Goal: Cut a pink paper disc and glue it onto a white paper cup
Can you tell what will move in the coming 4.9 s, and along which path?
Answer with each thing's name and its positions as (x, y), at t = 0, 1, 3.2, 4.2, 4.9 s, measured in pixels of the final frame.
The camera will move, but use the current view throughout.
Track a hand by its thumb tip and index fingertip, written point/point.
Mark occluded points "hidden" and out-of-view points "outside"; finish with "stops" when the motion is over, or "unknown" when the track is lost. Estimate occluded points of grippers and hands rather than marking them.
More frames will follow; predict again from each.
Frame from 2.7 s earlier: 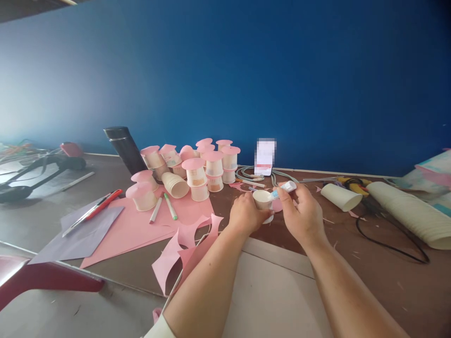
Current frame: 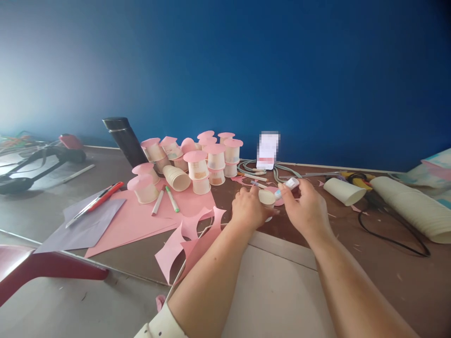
left hand: (278, 210)/(257, 191) (284, 193)/(277, 181) (277, 182)/(272, 182) stops
right hand: (280, 185)/(288, 191) (294, 173)/(289, 179) (310, 169)/(289, 176) (308, 170)/(289, 173) (306, 170)/(292, 180)

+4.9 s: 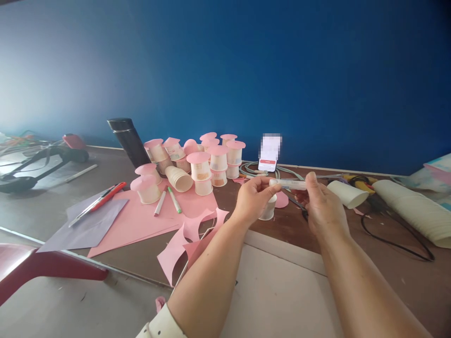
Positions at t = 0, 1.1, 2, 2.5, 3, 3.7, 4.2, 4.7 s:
white glue stick: (288, 184) (283, 181) (281, 182) (281, 182) (281, 181) (286, 183) (292, 184) (297, 186)
left hand: (282, 184)/(276, 185) (277, 181)/(275, 188) (276, 181)/(273, 188) (276, 183)/(272, 184) (274, 181)/(272, 184) (281, 185)/(276, 185) (292, 193)/(279, 184) (274, 213)/(265, 185)
right hand: (309, 172)/(294, 182) (298, 173)/(292, 180) (296, 175)/(290, 178) (295, 177)/(290, 174) (297, 176)/(289, 172) (297, 174)/(291, 178) (292, 179)/(284, 179) (303, 174)/(295, 180)

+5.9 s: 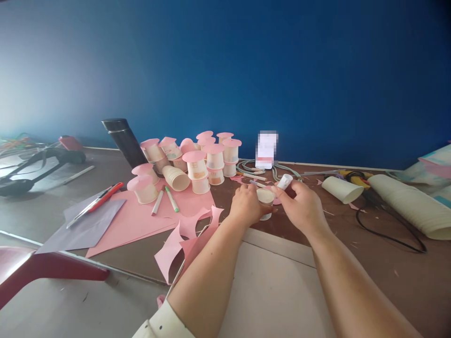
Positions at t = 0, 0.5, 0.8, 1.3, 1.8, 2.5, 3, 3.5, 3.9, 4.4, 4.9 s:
white glue stick: (283, 183) (300, 179) (297, 181) (287, 184) (281, 185) (290, 184) (292, 183) (290, 185) (285, 189) (285, 186) (288, 183)
right hand: (274, 187)/(275, 187) (289, 174)/(290, 184) (285, 177)/(287, 185) (276, 186)/(287, 189) (269, 189)/(277, 190) (280, 185)/(289, 188) (282, 182)/(288, 185) (279, 182)/(283, 187) (273, 190)/(281, 189) (275, 186)/(282, 187) (278, 180)/(280, 182)

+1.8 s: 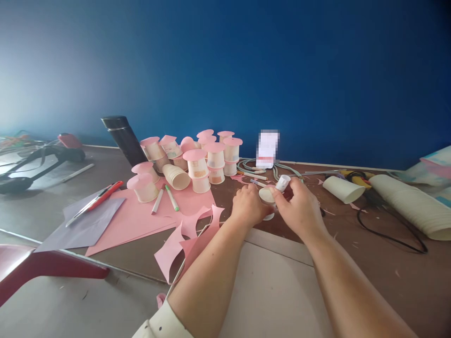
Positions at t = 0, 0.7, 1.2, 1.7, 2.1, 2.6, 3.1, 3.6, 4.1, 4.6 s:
white glue stick: (282, 184) (291, 184) (292, 183) (290, 184) (285, 188) (285, 186) (289, 183) (293, 182) (285, 186) (291, 183)
right hand: (270, 189)/(278, 190) (282, 185)/(291, 188) (284, 182)/(289, 185) (280, 182)/(284, 187) (274, 190)/(282, 189) (276, 186)/(284, 187) (279, 180)/(281, 182) (285, 179)/(286, 180) (272, 187)/(278, 186) (282, 181)/(288, 188)

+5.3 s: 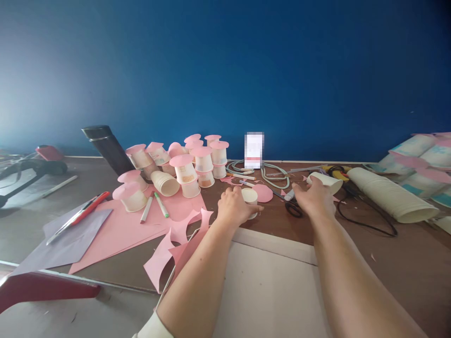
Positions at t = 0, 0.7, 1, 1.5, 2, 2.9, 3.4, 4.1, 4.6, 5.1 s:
pink paper disc: (264, 193) (264, 193) (272, 185) (264, 180) (253, 192) (254, 194) stops
left hand: (262, 207)/(242, 192) (262, 207)/(243, 191) (262, 207)/(242, 193) (257, 186)/(250, 185) (242, 183)/(238, 193) (242, 192)/(243, 189) (249, 190)/(247, 193) (248, 191)/(244, 195) unknown
right hand: (293, 183)/(309, 178) (271, 195)/(276, 188) (277, 186)/(280, 179) (277, 181)/(274, 173) (265, 189)/(262, 182) (263, 189)/(262, 187) (261, 193)/(261, 188) (260, 193)/(259, 189) stops

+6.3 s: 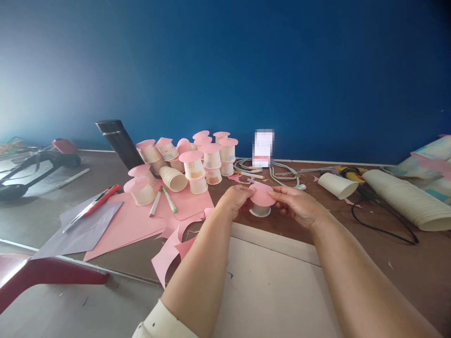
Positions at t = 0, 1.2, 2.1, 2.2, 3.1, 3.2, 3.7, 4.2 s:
left hand: (256, 187)/(253, 192) (266, 196)/(256, 193) (268, 197)/(256, 195) (268, 197)/(256, 195) (261, 187)/(263, 187) stops
right hand: (266, 192)/(266, 191) (264, 191)/(263, 191) (270, 182)/(268, 192) (270, 179)/(268, 191) (267, 186)/(259, 185) (267, 186)/(259, 185) (266, 187)/(260, 183) (264, 190)/(260, 182)

